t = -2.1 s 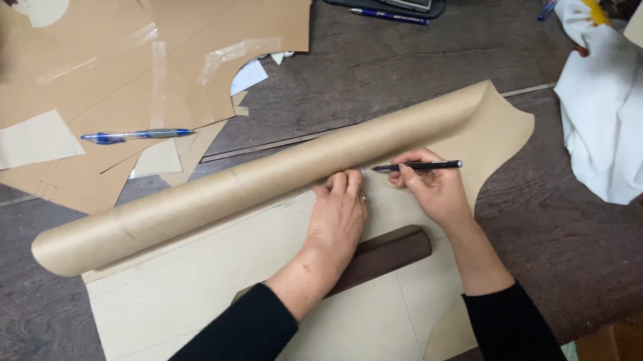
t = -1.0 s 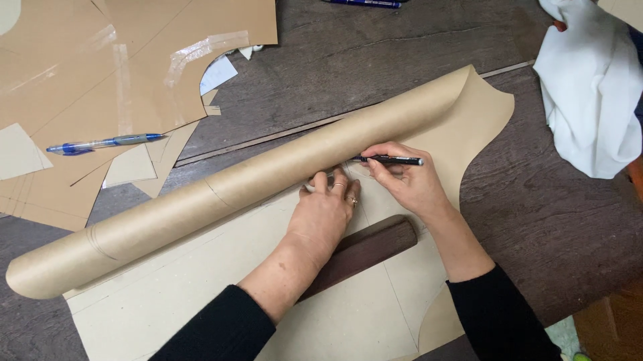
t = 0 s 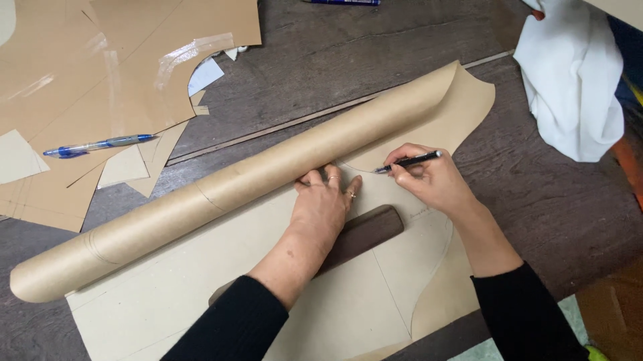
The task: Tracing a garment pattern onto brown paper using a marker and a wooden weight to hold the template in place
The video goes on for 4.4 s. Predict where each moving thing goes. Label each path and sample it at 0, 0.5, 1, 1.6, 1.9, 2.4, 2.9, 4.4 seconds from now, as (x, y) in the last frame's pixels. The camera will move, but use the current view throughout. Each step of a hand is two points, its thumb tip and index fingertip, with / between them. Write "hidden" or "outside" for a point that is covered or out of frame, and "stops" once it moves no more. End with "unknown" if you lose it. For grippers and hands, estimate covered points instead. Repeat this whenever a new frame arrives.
black marker pen: (409, 161) (432, 169) (426, 163) (433, 166) (462, 174) (472, 182) (493, 204) (504, 234)
left hand: (334, 201)/(356, 181) (332, 200)/(358, 182) (400, 200)/(389, 185) (416, 216)/(412, 191) (420, 230)/(411, 191) (420, 236)/(428, 198) (418, 231)/(427, 201) (423, 237)/(444, 217)
right hand: (395, 169)/(389, 163) (417, 174)/(412, 168) (416, 172)/(410, 165) (423, 173)/(415, 168) (448, 179)/(442, 172) (457, 186)/(452, 179) (477, 205)/(472, 199) (487, 232)/(483, 226)

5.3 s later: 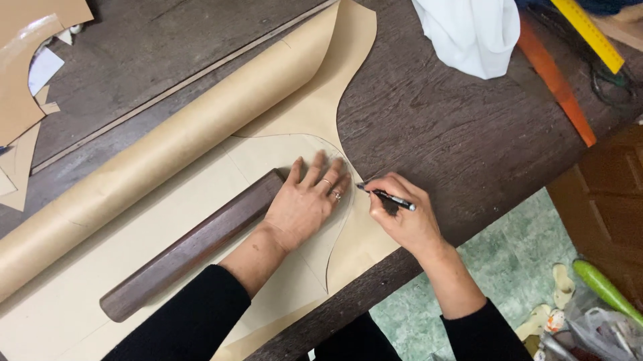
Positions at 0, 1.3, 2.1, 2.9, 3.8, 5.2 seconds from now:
black marker pen: (387, 197) (377, 236) (361, 275) (351, 296) (354, 317) outside
left hand: (330, 200)/(345, 182) (336, 231)/(343, 214) (325, 255)/(340, 227) (318, 274)/(341, 231) (317, 289)/(341, 230) outside
right hand: (372, 194)/(366, 187) (364, 230)/(358, 224) (347, 267)/(340, 263) (338, 287)/(330, 283) (340, 311)/(334, 307) outside

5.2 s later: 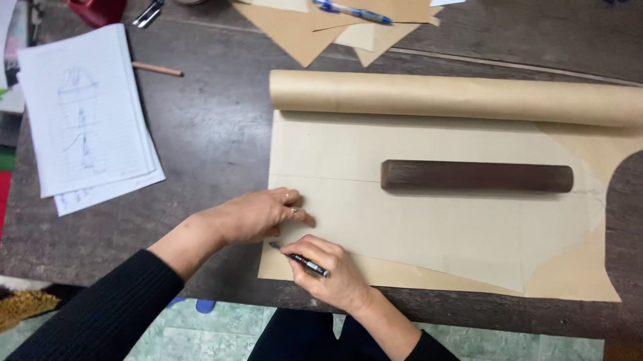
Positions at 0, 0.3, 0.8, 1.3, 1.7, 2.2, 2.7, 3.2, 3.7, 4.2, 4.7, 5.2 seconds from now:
black marker pen: (300, 260) (292, 258) (291, 259) (295, 257) (322, 262) (315, 262) (322, 256) (328, 264) (357, 268) (415, 284) (396, 285) (387, 281)
left hand: (273, 226)/(313, 222) (268, 224)/(313, 222) (270, 224)/(314, 221) (274, 234)/(314, 220) (273, 234)/(315, 220) (270, 226)/(315, 221) (275, 229)/(316, 223) (285, 238)/(316, 220) (283, 239)/(316, 221) (298, 230)/(324, 225) (368, 246)/(401, 250) (367, 246)/(413, 253)
right hand: (291, 260)/(283, 252) (283, 258)/(274, 252) (283, 257)/(273, 252) (286, 257)/(277, 251) (311, 260)/(303, 254) (304, 261)/(298, 255) (308, 257)/(302, 249) (318, 263)/(311, 258) (344, 267)/(338, 261) (401, 278)/(393, 272) (384, 281)/(380, 272) (378, 278)/(373, 270)

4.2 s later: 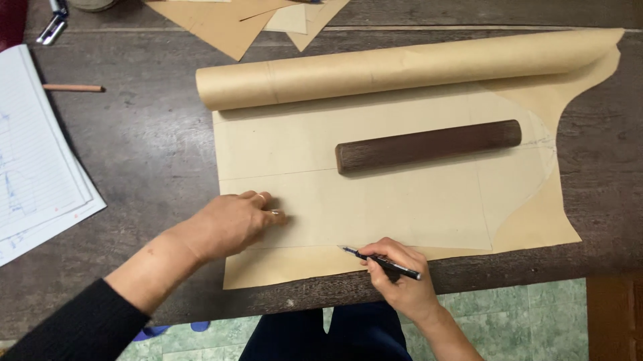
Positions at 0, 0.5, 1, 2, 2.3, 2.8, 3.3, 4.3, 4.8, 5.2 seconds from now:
black marker pen: (382, 263) (363, 268) (355, 265) (450, 262) (456, 270) (443, 271) (442, 268) (514, 271) (513, 272) (537, 273)
left hand: (261, 231)/(289, 221) (336, 234)/(370, 231) (335, 234)/(381, 232) (346, 222)/(390, 230) (371, 223)/(381, 232) (408, 234)/(432, 239) (411, 232)/(450, 233) (419, 225)/(452, 239) (441, 230)/(465, 242) (442, 231)/(476, 244)
right hand: (367, 259)/(360, 255) (351, 266)/(346, 258) (345, 264)/(338, 257) (434, 257)/(427, 252) (445, 263)/(437, 257) (431, 267)/(429, 259) (431, 264)/(427, 255) (501, 265)/(496, 256) (500, 266)/(496, 256) (526, 266)/(521, 259)

